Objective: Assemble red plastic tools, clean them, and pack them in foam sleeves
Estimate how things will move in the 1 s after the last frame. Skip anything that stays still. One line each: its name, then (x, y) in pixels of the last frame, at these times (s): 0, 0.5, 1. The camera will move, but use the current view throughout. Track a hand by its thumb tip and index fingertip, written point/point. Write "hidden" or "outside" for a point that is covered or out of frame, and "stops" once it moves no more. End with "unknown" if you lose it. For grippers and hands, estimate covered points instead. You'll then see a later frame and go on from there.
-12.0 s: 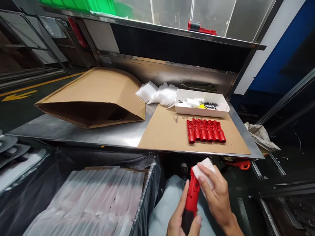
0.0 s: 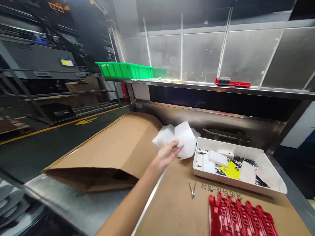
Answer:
white foam sleeve: (184, 136) outside outside
left hand: (179, 138)/(180, 139) outside unknown

